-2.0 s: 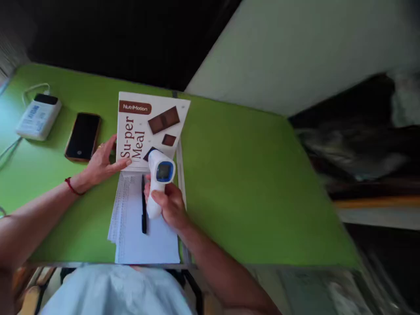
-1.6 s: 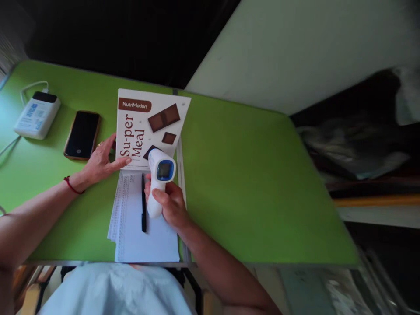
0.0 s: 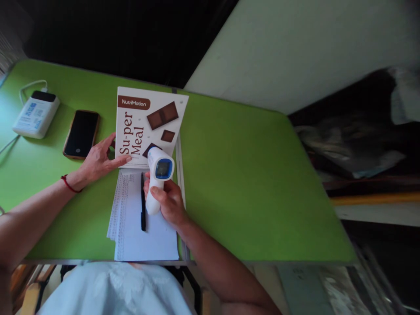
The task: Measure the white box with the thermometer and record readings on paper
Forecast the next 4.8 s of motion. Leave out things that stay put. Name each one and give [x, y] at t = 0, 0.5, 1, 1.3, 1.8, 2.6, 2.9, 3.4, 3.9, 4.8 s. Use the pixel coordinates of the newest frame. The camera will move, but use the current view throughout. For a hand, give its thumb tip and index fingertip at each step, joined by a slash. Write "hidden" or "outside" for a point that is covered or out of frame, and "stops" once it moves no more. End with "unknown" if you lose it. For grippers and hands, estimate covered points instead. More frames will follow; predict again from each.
white Super Meal box: [150, 126] [149, 122] [156, 118] stops
white and blue infrared thermometer: [158, 177] [173, 168] [179, 170] [182, 176] stops
black pen: [143, 203] [143, 203] [143, 203] [143, 203] [154, 202] [163, 195] stops
left hand: [132, 157]/[124, 142] [129, 152]/[121, 137] [124, 149]/[116, 132] [118, 172]/[114, 166] [120, 214]/[129, 191] [125, 209]/[127, 187] stops
right hand: [145, 187]/[145, 187] [163, 177]/[167, 172] [178, 179]/[182, 175] [141, 189]/[146, 188] [147, 192]/[150, 178] [141, 185]/[141, 191] [139, 185]/[139, 191] [140, 186]/[140, 192] stops

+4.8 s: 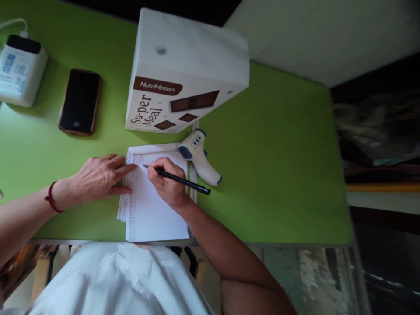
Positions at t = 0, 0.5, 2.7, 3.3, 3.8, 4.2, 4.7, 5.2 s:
white Super Meal box: [184, 72] [184, 72] hidden [163, 82] stops
white and blue infrared thermometer: [199, 157] [199, 157] [191, 160] [169, 150] stops
black pen: [178, 179] [180, 179] [165, 197] stops
right hand: [149, 168]/[151, 174] [151, 167]/[153, 172] [184, 174]/[182, 164] [159, 165]/[159, 165] [155, 166]/[155, 164] stops

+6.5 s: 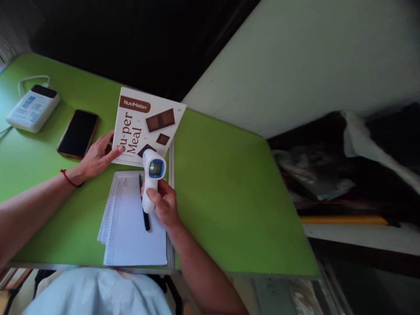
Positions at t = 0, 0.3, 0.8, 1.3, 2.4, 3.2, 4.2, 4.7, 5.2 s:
white Super Meal box: [146, 127] [147, 128] [151, 124] [161, 122] stops
white and blue infrared thermometer: [152, 178] [153, 179] [171, 174] [170, 176] [170, 181] stops
black pen: [144, 210] [144, 210] [144, 210] [144, 210] [161, 204] [153, 204] [155, 204] stops
left hand: [125, 148]/[125, 140] [126, 149]/[124, 137] [125, 151]/[119, 123] [119, 163]/[120, 142] [119, 212]/[122, 195] stops
right hand: [143, 188]/[145, 189] [146, 186]/[146, 188] [166, 185]/[172, 178] [162, 183]/[169, 175] [134, 196]/[135, 196] [132, 193]/[130, 195] [134, 194]/[133, 196] stops

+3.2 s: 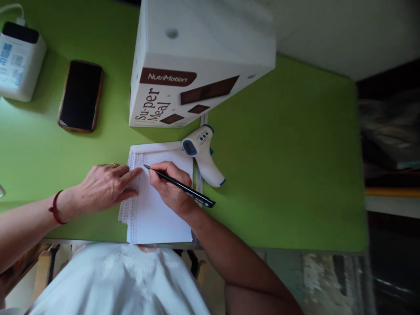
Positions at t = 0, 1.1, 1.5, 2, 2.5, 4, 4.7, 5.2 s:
white Super Meal box: [196, 61] [196, 61] [196, 61] [196, 61] [196, 61] [196, 61] [184, 67] [176, 72]
white and blue infrared thermometer: [203, 156] [203, 156] [203, 156] [203, 156] [203, 156] [203, 156] [195, 148] [191, 158]
black pen: [180, 186] [182, 185] [182, 186] [183, 186] [188, 184] [190, 192] [173, 213] [173, 213]
left hand: [135, 190]/[137, 170] [134, 189]/[137, 170] [134, 188]/[137, 170] [134, 188]/[137, 170] [134, 189]/[137, 170] [133, 188]/[137, 170] [145, 126]/[132, 77] [137, 109]/[135, 101]
right hand: [150, 171]/[148, 173] [152, 171]/[151, 174] [152, 171]/[151, 174] [152, 170]/[152, 174] [154, 169]/[155, 172] [171, 165]/[161, 164] [187, 158]/[201, 142] [177, 170]/[173, 170]

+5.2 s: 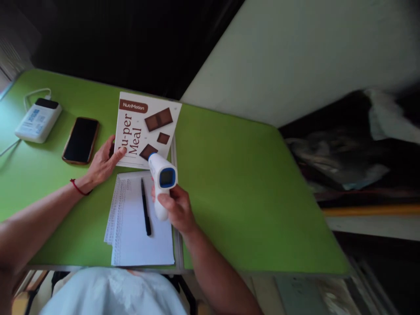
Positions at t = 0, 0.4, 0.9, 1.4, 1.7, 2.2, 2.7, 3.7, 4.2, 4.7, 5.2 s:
white Super Meal box: [146, 130] [146, 135] [147, 136] [146, 135] [146, 135] [147, 135] [147, 135] [147, 135] [139, 116] [155, 130] [155, 130]
white and blue infrared thermometer: [162, 183] [152, 180] [153, 181] [152, 181] [151, 182] [152, 182] [152, 181] [153, 182] [175, 172] [175, 181] [175, 181]
black pen: [146, 207] [146, 207] [146, 207] [146, 207] [146, 207] [146, 207] [146, 207] [146, 207] [146, 207] [146, 207] [152, 215]
left hand: [125, 149]/[125, 143] [127, 151]/[126, 148] [130, 153]/[127, 144] [129, 154]/[125, 142] [128, 153]/[125, 142] [129, 154]/[125, 139] [129, 155]/[127, 144] [131, 156]/[124, 150] [126, 145]/[117, 129] [119, 164]/[114, 146] [127, 218]/[128, 200]
right hand: [155, 193]/[154, 194] [143, 189]/[144, 190] [144, 188]/[146, 191] [143, 190]/[144, 191] [140, 189]/[143, 190] [144, 189]/[145, 190] [144, 190]/[145, 191] [143, 190]/[144, 191] [166, 182]/[174, 178] [146, 194]/[149, 187] [145, 202]/[146, 191]

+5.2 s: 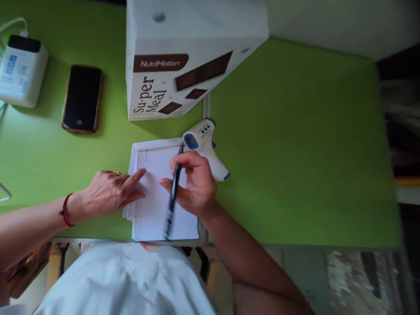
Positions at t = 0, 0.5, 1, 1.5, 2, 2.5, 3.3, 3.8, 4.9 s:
black pen: [174, 191] [194, 185] [187, 186] [189, 186] [189, 186] [191, 186] [192, 187] [194, 185] [173, 178]
left hand: [142, 192]/[142, 172] [140, 193]/[141, 172] [139, 193]/[140, 172] [137, 194]/[139, 171] [138, 193]/[139, 171] [140, 192]/[141, 171] [140, 191]/[140, 171] [140, 191]/[140, 171] [136, 177]/[131, 160]
right hand: [165, 176]/[167, 162] [153, 170]/[157, 173] [151, 170]/[154, 175] [153, 170]/[156, 175] [154, 170]/[157, 176] [155, 170]/[158, 176] [158, 168]/[161, 175] [157, 168]/[160, 174] [170, 162]/[154, 157]

